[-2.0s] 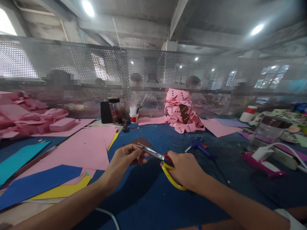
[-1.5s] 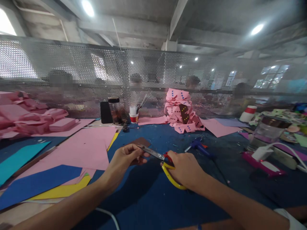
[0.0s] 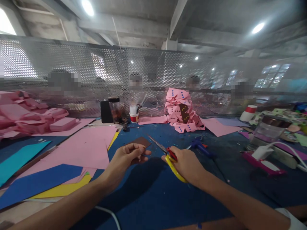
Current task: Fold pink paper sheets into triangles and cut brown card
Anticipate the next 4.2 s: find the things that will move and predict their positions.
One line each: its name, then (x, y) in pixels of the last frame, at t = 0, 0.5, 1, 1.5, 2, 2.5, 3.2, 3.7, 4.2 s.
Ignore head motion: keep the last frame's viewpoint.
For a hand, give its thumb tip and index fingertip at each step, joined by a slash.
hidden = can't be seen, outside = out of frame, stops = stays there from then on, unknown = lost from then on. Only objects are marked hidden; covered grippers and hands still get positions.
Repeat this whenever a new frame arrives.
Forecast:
left hand: (146, 146)/(145, 150) (147, 148)/(146, 151) (145, 157)/(148, 155) (139, 154)/(139, 145) (138, 152)/(140, 147) (138, 151)/(139, 147) (138, 153)/(139, 147) (138, 152)/(136, 141) (136, 152)/(137, 151)
right hand: (164, 157)/(171, 157) (164, 158)/(170, 156) (166, 155)/(172, 153) (167, 156)/(174, 156) (168, 155)/(174, 156) (170, 155)/(176, 155) (170, 159)/(172, 158) (171, 158)/(173, 158) (171, 157)/(175, 157)

